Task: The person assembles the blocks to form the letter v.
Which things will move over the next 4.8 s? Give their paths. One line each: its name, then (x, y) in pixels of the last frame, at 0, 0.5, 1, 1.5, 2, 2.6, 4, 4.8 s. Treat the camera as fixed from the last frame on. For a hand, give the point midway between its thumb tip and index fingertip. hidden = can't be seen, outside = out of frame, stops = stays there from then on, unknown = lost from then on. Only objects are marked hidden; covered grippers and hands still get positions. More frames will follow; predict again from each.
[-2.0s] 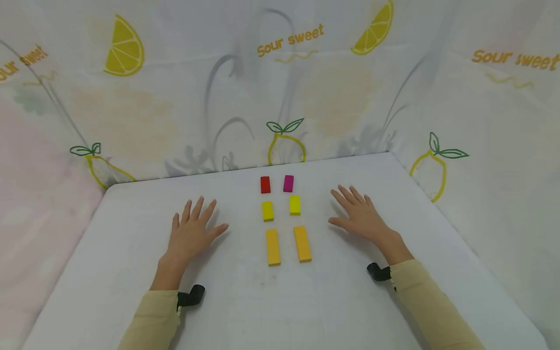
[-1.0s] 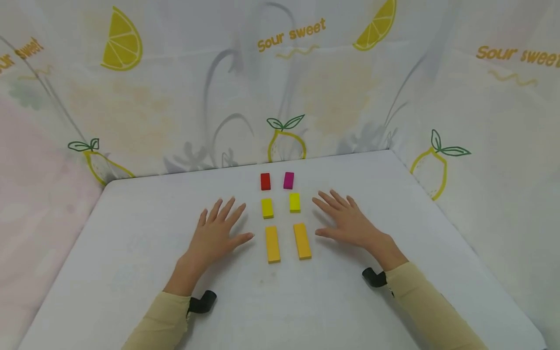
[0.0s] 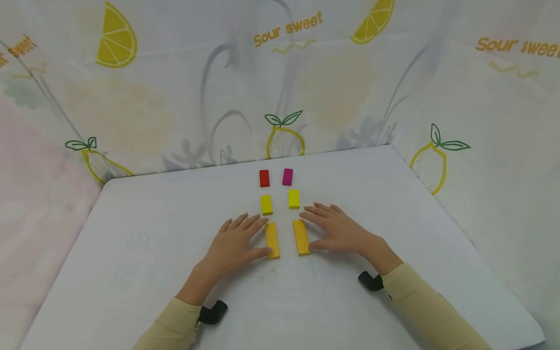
long orange block: (273, 240) (273, 240) (273, 240) (273, 239) (271, 244) (278, 261) (279, 271) (279, 270)
left hand: (264, 237) (268, 246) (269, 247) (269, 248) (268, 252) (275, 268) (276, 277) (276, 277)

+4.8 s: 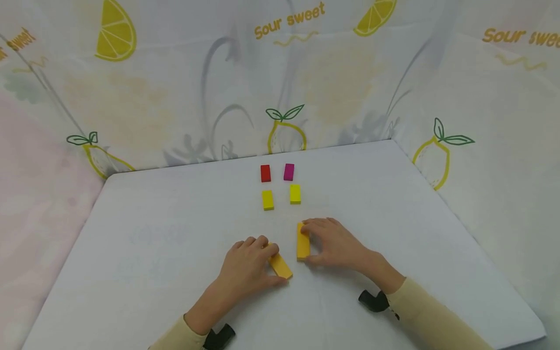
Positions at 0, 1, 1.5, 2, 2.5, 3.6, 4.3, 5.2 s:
long orange block: (303, 241) (303, 257) stops
left hand: (276, 271) (277, 271) (277, 271) (276, 272) (275, 273) (293, 289) stops
right hand: (298, 247) (298, 264) (298, 265) (298, 265) (298, 265) (305, 222) (303, 201) (293, 196)

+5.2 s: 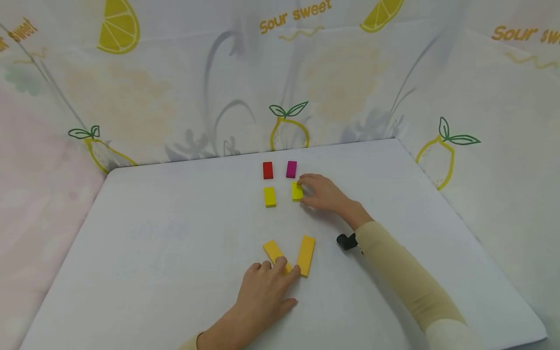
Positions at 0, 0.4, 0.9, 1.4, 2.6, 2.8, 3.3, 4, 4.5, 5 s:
short yellow block: (297, 192) (297, 191) (298, 191) (298, 191) (301, 195) (303, 196) (309, 200) (308, 207) (312, 213) (314, 220)
right hand: (295, 193) (295, 194) (295, 194) (296, 194) (301, 198) (302, 200) (307, 204) (307, 212) (311, 218) (312, 225)

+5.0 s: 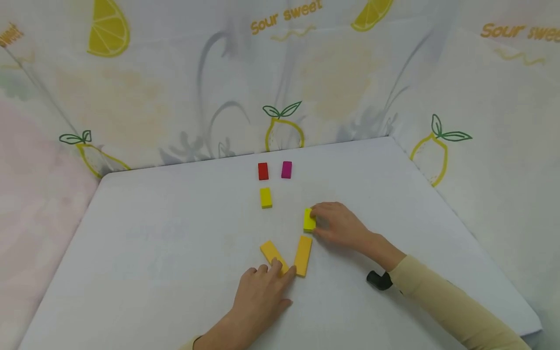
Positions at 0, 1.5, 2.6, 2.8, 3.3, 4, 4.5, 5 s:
right hand: (308, 225) (306, 233) (306, 234) (305, 234) (305, 233) (304, 228) (300, 211) (295, 194)

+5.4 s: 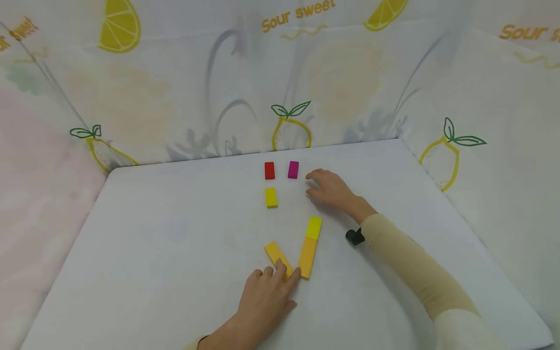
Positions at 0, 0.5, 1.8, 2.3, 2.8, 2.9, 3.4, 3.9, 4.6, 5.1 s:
short magenta block: (293, 169) (293, 169) (293, 169) (293, 170) (293, 170) (294, 171) (298, 171) (302, 173) (305, 178) (307, 183)
right hand: (302, 185) (300, 179) (289, 171) (289, 171) (289, 171) (290, 172) (294, 173) (297, 176) (301, 180) (304, 186)

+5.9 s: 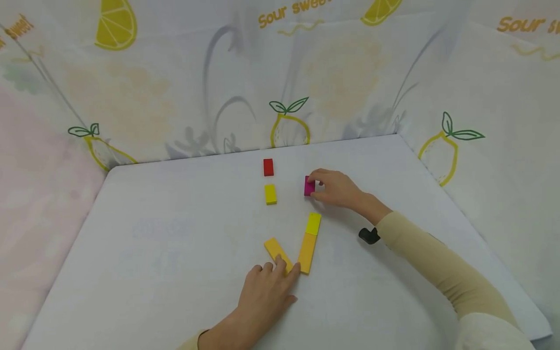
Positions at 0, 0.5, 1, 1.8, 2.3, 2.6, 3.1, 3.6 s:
short magenta block: (310, 186) (312, 192) (314, 197) (316, 200) stops
right hand: (306, 189) (308, 195) (311, 200) (311, 204) (313, 205) stops

